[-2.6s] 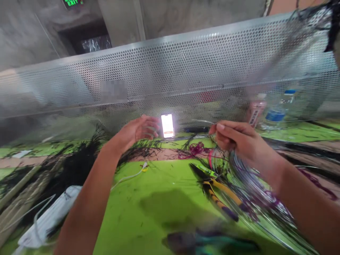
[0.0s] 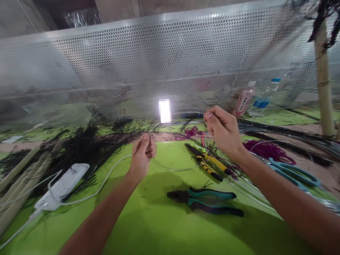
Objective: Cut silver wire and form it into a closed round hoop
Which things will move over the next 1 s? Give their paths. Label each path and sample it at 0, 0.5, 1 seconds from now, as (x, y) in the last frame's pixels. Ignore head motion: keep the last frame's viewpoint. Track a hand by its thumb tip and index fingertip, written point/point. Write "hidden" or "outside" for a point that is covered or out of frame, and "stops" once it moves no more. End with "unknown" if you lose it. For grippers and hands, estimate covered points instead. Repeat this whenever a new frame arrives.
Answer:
left hand: (150, 135)/(151, 147) (158, 127)/(162, 126) (164, 126)/(169, 122)
right hand: (206, 114)/(206, 123) (200, 118)/(205, 130) (196, 119)/(204, 131)

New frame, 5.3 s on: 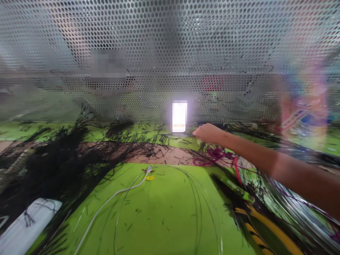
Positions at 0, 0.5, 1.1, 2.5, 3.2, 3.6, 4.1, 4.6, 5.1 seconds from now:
silver wire hoop: (165, 223) (165, 223) (161, 201) (207, 203) (205, 210) (204, 212) (206, 223) (205, 227) (207, 225)
short straight silver wire piece: hidden (195, 119) (295, 119) hidden hidden hidden hidden hidden hidden
right hand: (197, 141)/(196, 135) (193, 115)/(191, 116) (292, 130)/(285, 123) unknown

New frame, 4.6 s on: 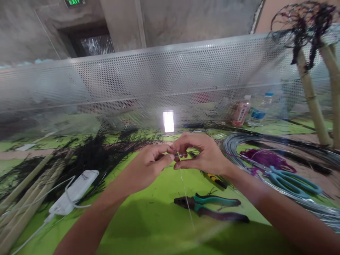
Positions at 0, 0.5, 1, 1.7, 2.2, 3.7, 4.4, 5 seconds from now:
silver wire hoop: (174, 159) (176, 158) (176, 157) (179, 159) (180, 157) (183, 156) (181, 154) (184, 159)
short straight silver wire piece: (178, 157) (177, 152) (176, 147) (179, 154) (180, 153) (179, 151) (180, 151) (184, 157)
left hand: (175, 155)/(178, 164) (179, 158)/(179, 167) (183, 156)/(186, 162) (181, 154)/(181, 167) (180, 156)/(177, 171) (182, 156)/(186, 157) (180, 155)/(185, 156) (184, 158)/(185, 165)
right hand: (173, 169)/(173, 152) (176, 160)/(176, 152) (180, 155)/(177, 151) (188, 165)/(184, 166) (183, 164)/(182, 156) (188, 158)/(184, 159) (188, 159)/(180, 162) (183, 164)/(186, 162)

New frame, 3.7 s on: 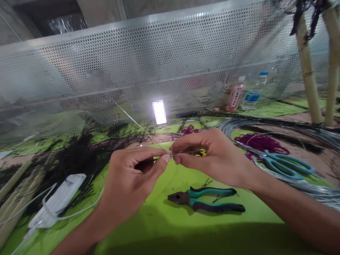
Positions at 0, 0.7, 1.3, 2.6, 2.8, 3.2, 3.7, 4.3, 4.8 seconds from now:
silver wire hoop: (170, 156) (166, 154) (171, 159) (172, 161) (167, 160) (164, 159) (164, 154) (165, 165) (159, 172)
short straight silver wire piece: (165, 150) (165, 151) (171, 158) (163, 147) (152, 140) (144, 132) (134, 132) (148, 145) (164, 148)
left hand: (169, 157)/(173, 157) (166, 156)/(173, 155) (171, 159)/(173, 167) (172, 163)/(169, 174) (164, 154)/(164, 161) (155, 143)/(153, 147) (148, 141)/(150, 146) (163, 160)/(168, 164) (165, 164)/(167, 171)
right hand: (176, 158)/(171, 160) (175, 160)/(165, 166) (170, 167)/(173, 163) (176, 162)/(183, 166) (175, 154)/(175, 152) (176, 142)/(175, 143) (182, 146)/(183, 151) (165, 165)/(166, 164) (165, 165)/(164, 165)

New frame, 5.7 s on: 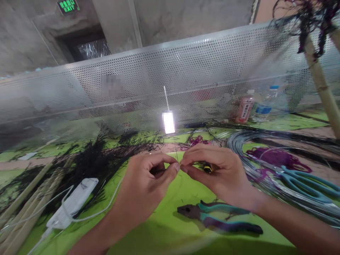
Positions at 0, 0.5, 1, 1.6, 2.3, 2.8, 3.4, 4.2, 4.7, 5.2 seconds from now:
silver wire hoop: (179, 170) (183, 171) (184, 174) (186, 174) (184, 171) (182, 169) (183, 168) (182, 167) (182, 170) (184, 170)
short straight silver wire piece: (176, 156) (180, 162) (185, 164) (191, 161) (184, 157) (179, 153) (179, 151) (178, 154) (179, 152) (180, 150)
right hand: (183, 165)/(182, 169) (182, 172)/(186, 171) (178, 184)/(187, 181) (178, 182)/(184, 182) (180, 179)/(185, 180) (187, 168)/(184, 174) (184, 174)/(176, 164) (188, 167)/(183, 166) (183, 181)/(185, 178) (190, 162)/(192, 168)

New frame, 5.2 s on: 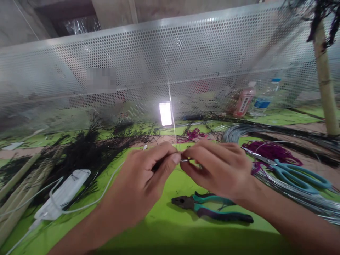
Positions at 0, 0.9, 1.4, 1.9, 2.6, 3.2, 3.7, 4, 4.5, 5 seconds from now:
short straight silver wire piece: (176, 142) (171, 141) (177, 146) (172, 142) (183, 139) (180, 153) (175, 165) (171, 144) (180, 139) (179, 152)
left hand: (179, 156)/(177, 169) (177, 155)/(172, 173) (177, 158)/(172, 172) (176, 158)/(170, 165) (172, 158)/(190, 145) (174, 154)/(178, 151) (178, 159)/(178, 154) (178, 164)/(172, 170) (171, 157)/(184, 148) (169, 157)/(177, 150)
right hand: (186, 154)/(188, 161) (185, 165)/(178, 169) (180, 168)/(188, 171) (183, 163)/(185, 168) (188, 156)/(186, 161) (182, 160)/(184, 165) (182, 164)/(183, 167) (178, 166)/(177, 171) (180, 162)/(185, 165) (178, 164)/(183, 168)

